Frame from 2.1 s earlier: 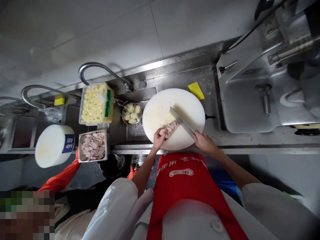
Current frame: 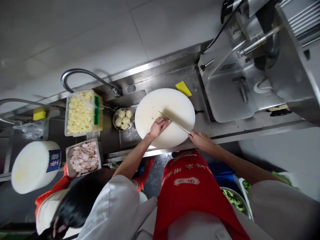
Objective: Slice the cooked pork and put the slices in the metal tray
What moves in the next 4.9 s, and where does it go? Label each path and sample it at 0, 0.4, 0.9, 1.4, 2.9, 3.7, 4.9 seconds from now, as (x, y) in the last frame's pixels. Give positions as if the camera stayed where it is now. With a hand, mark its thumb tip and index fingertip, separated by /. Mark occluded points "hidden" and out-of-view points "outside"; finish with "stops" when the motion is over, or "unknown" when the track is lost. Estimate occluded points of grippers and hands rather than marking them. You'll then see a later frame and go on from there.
cleaver with black handle: (177, 125) (176, 125) (173, 122) (168, 116) (169, 121) (173, 125) (159, 116)
right hand: (190, 136)/(192, 135) (192, 138)/(194, 140) (193, 136)/(195, 137) (181, 126)/(183, 128) (187, 133)/(189, 135) (189, 137)/(191, 139) (172, 126)/(174, 127)

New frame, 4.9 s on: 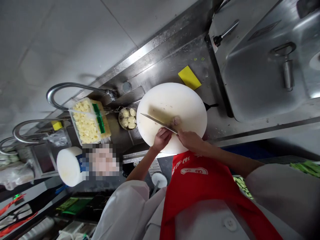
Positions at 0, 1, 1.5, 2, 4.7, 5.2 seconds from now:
cleaver with black handle: (162, 125) (165, 125) (161, 125) (177, 137) (165, 129) (158, 125)
right hand: (179, 136)/(181, 134) (182, 139)/(185, 138) (178, 138)/(181, 138) (195, 155)/(197, 154) (182, 145)/(185, 145) (173, 137)/(176, 137)

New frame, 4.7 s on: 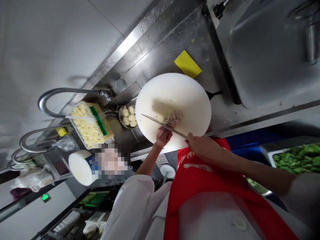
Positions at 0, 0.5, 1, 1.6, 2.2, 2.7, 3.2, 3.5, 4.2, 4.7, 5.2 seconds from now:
cleaver with black handle: (166, 127) (159, 123) (178, 135) (175, 134) (158, 123) (173, 133) (160, 125) (169, 132) (157, 124) (166, 130) (157, 124)
right hand: (186, 142)/(190, 142) (176, 135)/(179, 133) (199, 153)/(200, 152) (197, 154)/(201, 153) (176, 135)/(179, 132) (191, 148)/(194, 148) (178, 137)/(180, 136) (191, 148)/(195, 147) (175, 136)/(178, 134) (190, 147)/(193, 147) (174, 136)/(177, 135)

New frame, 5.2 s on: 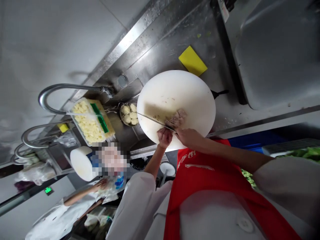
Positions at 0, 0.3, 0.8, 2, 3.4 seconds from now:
cleaver with black handle: (159, 123) (171, 133) (166, 129) (177, 136) (201, 121)
left hand: (170, 133)/(170, 131) (171, 133)/(170, 134) (170, 133)/(170, 133) (171, 134)/(169, 132) (193, 119)/(183, 109)
right hand: (176, 136)/(180, 134) (192, 148)/(195, 148) (188, 143)/(190, 143) (195, 152)/(199, 151) (211, 139)/(217, 142)

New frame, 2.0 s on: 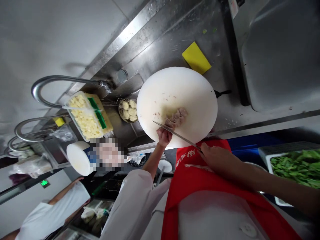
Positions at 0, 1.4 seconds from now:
cleaver with black handle: (177, 135) (202, 120)
left hand: (170, 133)/(169, 131) (194, 118)/(184, 107)
right hand: (195, 152)/(198, 150) (211, 139)/(217, 142)

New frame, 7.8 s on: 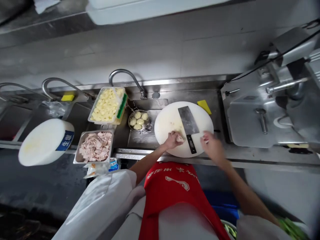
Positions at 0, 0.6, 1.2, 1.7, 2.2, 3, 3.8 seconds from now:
cleaver with black handle: (189, 124) (192, 122) (186, 136) (185, 133) (186, 133) (185, 133) (184, 136)
chunk of cooked pork: (179, 139) (174, 137) (176, 139) (170, 127) (173, 131) (176, 139) (179, 135)
left hand: (182, 144)/(180, 137) (173, 140)/(177, 135) (177, 142)/(176, 138) (173, 130)/(171, 125) (172, 133)/(174, 128) (178, 144)/(176, 138) (180, 136)/(182, 135)

